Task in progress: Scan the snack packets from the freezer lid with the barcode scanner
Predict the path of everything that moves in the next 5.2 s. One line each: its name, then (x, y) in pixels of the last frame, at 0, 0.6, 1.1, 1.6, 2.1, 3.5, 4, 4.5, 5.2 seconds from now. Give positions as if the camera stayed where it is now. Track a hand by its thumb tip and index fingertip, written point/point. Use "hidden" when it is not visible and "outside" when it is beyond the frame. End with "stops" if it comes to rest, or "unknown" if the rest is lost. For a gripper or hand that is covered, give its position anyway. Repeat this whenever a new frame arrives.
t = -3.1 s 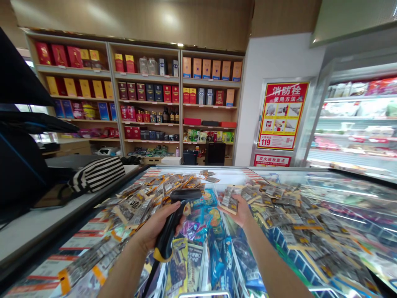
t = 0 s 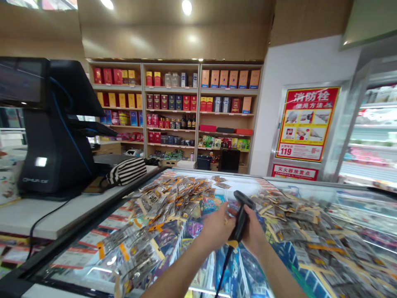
black and yellow barcode scanner: (241, 215) (246, 222) (241, 228) (244, 231) (300, 224) (286, 220) (291, 219) (296, 218) (250, 221)
tan-edged clear snack packet: hidden (195, 214) (198, 209) (203, 209) hidden (241, 212) hidden hidden hidden
small bunch of brown snack packets: (220, 182) (220, 182) (220, 182) (220, 182) (220, 182) (220, 182) (222, 176) (222, 188) (188, 208)
left hand: (229, 216)/(226, 207) (194, 219)/(191, 209) (196, 209)/(197, 203) (200, 211)/(201, 205) unknown
right hand: (245, 205)/(238, 204) (244, 210)/(234, 204) (238, 214)/(228, 228) (243, 215)/(231, 222) (298, 213)/(284, 212) (290, 211)/(273, 204) unknown

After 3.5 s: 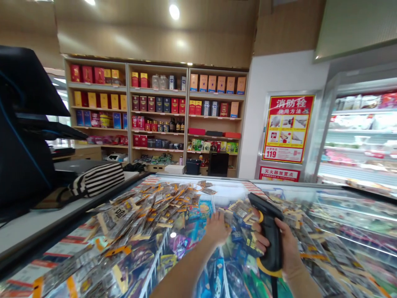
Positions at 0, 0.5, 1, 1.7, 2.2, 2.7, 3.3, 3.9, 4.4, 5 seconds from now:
black and yellow barcode scanner: (270, 229) (274, 228) (279, 227) (232, 232) (242, 232) (242, 233) (232, 244) (235, 243) (303, 227) (269, 227)
small bunch of brown snack packets: (207, 187) (209, 180) (208, 194) (165, 221) hidden hidden hidden hidden hidden hidden
orange-edged clear snack packet: hidden hidden hidden hidden (188, 242) (188, 217) (188, 212) (184, 214) (216, 216) (229, 226)
left hand: (232, 225)/(231, 217) (217, 183)/(216, 180) (218, 215)/(216, 205) (177, 226)/(170, 222) (185, 228)/(184, 221) (190, 221)/(184, 215) (190, 217)/(184, 215) (185, 214)/(184, 209) (219, 217)/(217, 212) (185, 232)/(184, 225)

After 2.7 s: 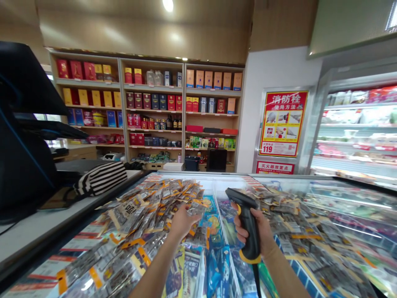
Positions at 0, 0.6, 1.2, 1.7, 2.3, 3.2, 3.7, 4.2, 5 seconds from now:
black and yellow barcode scanner: (248, 220) (241, 230) (243, 228) (301, 213) (272, 214) (249, 230) (264, 223) (278, 216) (255, 228)
orange-edged clear snack packet: (196, 209) (195, 205) (192, 207) (222, 208) (235, 215) hidden hidden hidden hidden
orange-edged clear snack packet: hidden hidden hidden hidden (198, 226) (193, 206) (225, 209) (249, 218) hidden
left hand: (198, 214)/(191, 208) (197, 210)/(191, 208) (193, 208)/(191, 203) (224, 208)/(222, 204) (193, 224)/(191, 218) (193, 212)/(191, 207) (230, 214)/(227, 209) (243, 218)/(239, 210) (188, 227)/(186, 220)
right hand: (250, 209)/(235, 206) (239, 213)/(227, 220) (242, 212)/(232, 219) (304, 207)/(291, 201) (276, 208)/(263, 205) (249, 216)/(238, 223) unknown

